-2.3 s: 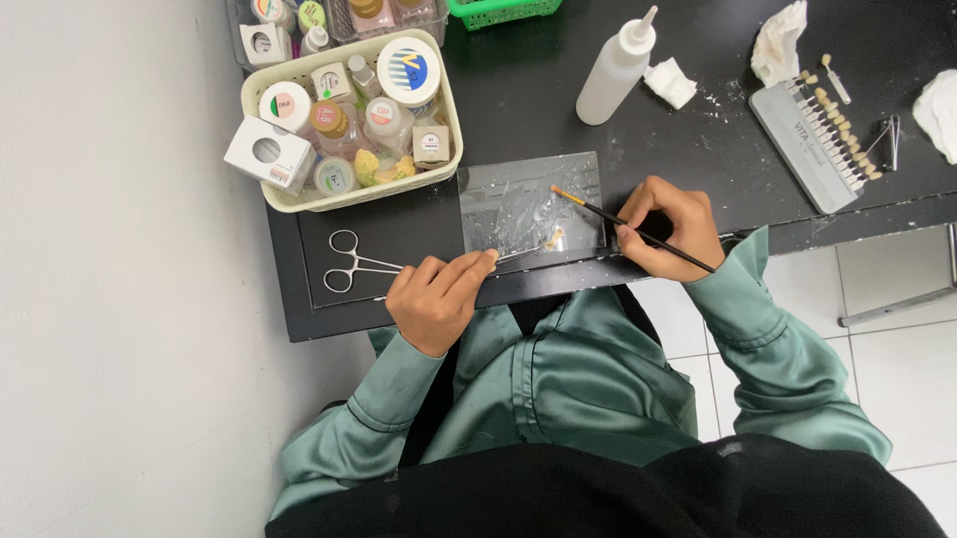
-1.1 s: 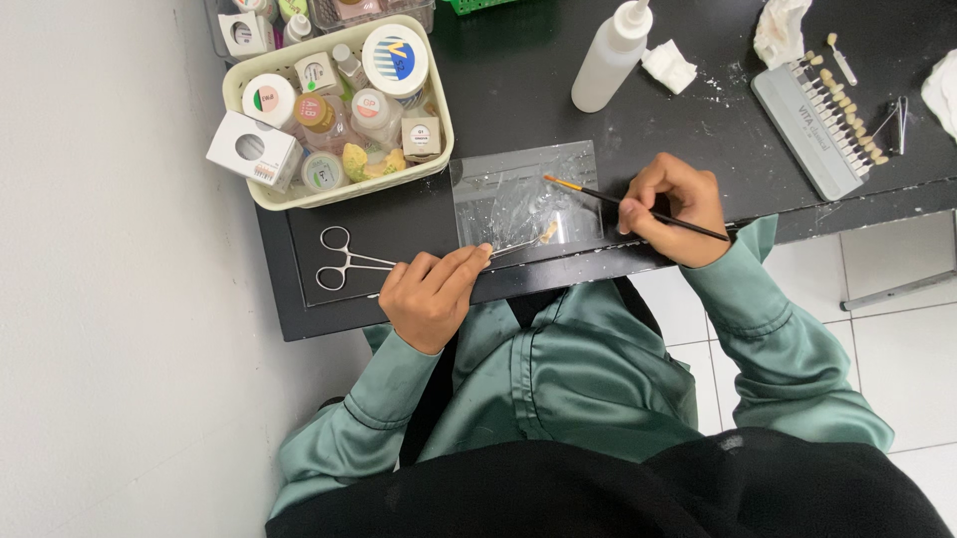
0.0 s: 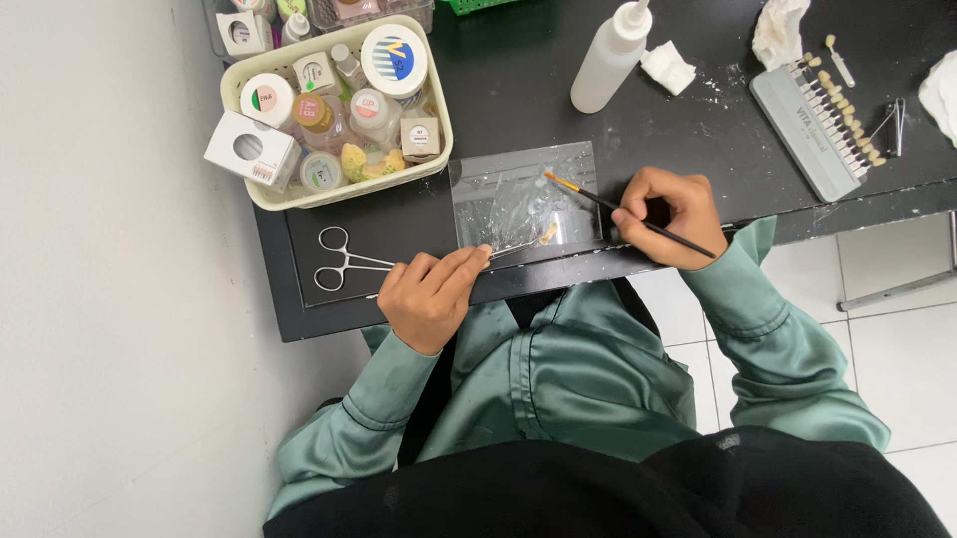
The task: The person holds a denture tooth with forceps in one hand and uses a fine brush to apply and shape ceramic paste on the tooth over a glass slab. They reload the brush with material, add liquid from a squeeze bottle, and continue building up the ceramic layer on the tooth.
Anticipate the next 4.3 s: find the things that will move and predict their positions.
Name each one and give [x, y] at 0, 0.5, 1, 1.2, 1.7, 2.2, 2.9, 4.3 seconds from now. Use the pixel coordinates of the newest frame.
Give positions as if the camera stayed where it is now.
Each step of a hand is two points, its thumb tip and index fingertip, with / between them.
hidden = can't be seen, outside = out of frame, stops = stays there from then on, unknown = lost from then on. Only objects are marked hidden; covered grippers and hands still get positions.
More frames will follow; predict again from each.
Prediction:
fine black brush with orange tip: [630, 215] [630, 218] [631, 209] [634, 220] [638, 219] [644, 216] [641, 185] [647, 187]
curved metal tweezers: [477, 259] [461, 245] [450, 241] [450, 241] [454, 241] [457, 243] [467, 248] [467, 248]
small beige denture tooth: [549, 232] [528, 215] [518, 206] [518, 206] [522, 207] [525, 210] stops
left hand: [472, 260]/[482, 246] [462, 247]/[460, 236] [452, 242]/[454, 231] [453, 242]/[454, 230] [455, 243]/[456, 231] [460, 242]/[459, 230] [457, 252]/[470, 233] [458, 253]/[470, 232]
right hand: [622, 216]/[647, 218] [620, 217]/[646, 218] [623, 210]/[651, 214] [622, 219]/[650, 222] [626, 220]/[653, 220] [631, 214]/[662, 216] [661, 181]/[644, 181] [673, 179]/[652, 183]

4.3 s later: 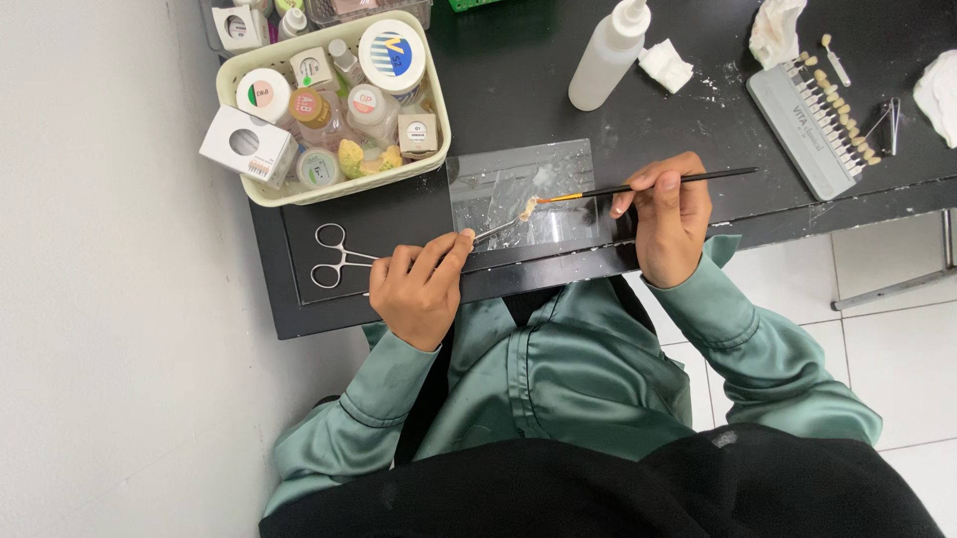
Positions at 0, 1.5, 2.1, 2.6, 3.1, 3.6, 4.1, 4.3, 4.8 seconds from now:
fine black brush with orange tip: [644, 185] [630, 174] [623, 188] [630, 189] [617, 223] [586, 256] [585, 258] [588, 262] [588, 251]
curved metal tweezers: [465, 245] [464, 242] [463, 241] [460, 237] [446, 232] stops
small beige denture tooth: [528, 209] [528, 208] [527, 207] [525, 204] [509, 193] stops
left hand: [456, 251]/[467, 230] [462, 247]/[470, 229] [460, 248]/[468, 229] [466, 240]/[464, 230] [449, 232]/[448, 224] stops
right hand: [671, 177]/[649, 181] [643, 175]/[625, 184] [631, 189]/[617, 204] [638, 191]/[626, 196] [611, 231]/[641, 225] [581, 263]/[605, 261] [577, 265]/[601, 263] [577, 267]/[600, 265] [582, 257]/[605, 257]

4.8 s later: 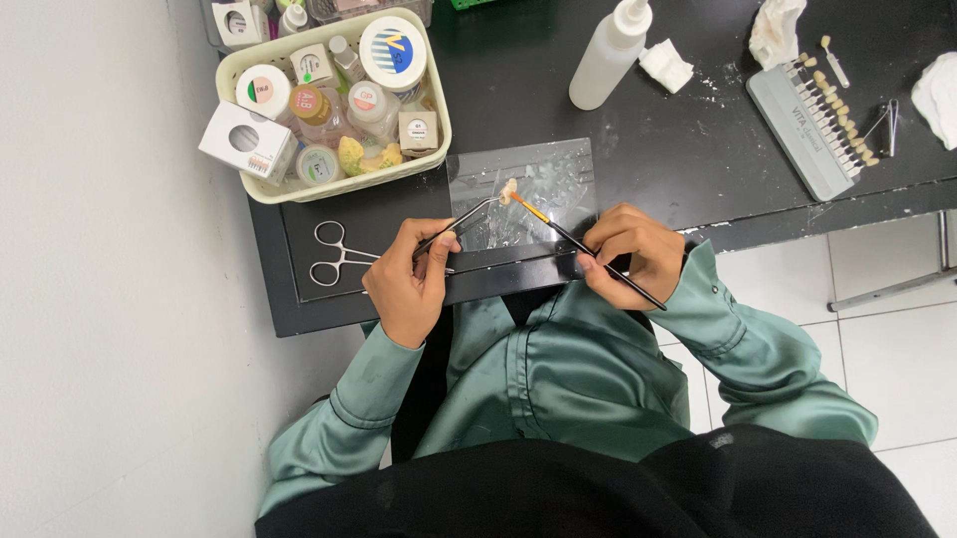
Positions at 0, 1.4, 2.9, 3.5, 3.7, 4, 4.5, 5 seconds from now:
fine black brush with orange tip: [588, 251] [589, 251] [590, 243] [602, 243] [595, 242] [598, 238] [619, 211] [552, 242]
curved metal tweezers: [446, 230] [446, 230] [447, 230] [447, 231] [448, 232] [447, 232] [456, 240] [458, 254]
small beige denture tooth: [508, 190] [511, 191] [509, 193] [512, 195] [512, 197] [513, 196] [521, 205] [521, 217]
left hand: [446, 230]/[446, 224] [449, 232]/[447, 225] [447, 231]/[447, 225] [448, 232]/[448, 226] [448, 232]/[448, 226] [450, 232]/[448, 227] [457, 243]/[457, 233] [451, 260]/[454, 246]
right hand: [581, 257]/[605, 257] [585, 257]/[608, 254] [589, 250]/[613, 249] [594, 243]/[619, 243] [591, 245]/[616, 245] [596, 243]/[620, 244] [623, 221]/[618, 218] [519, 273]/[555, 256]

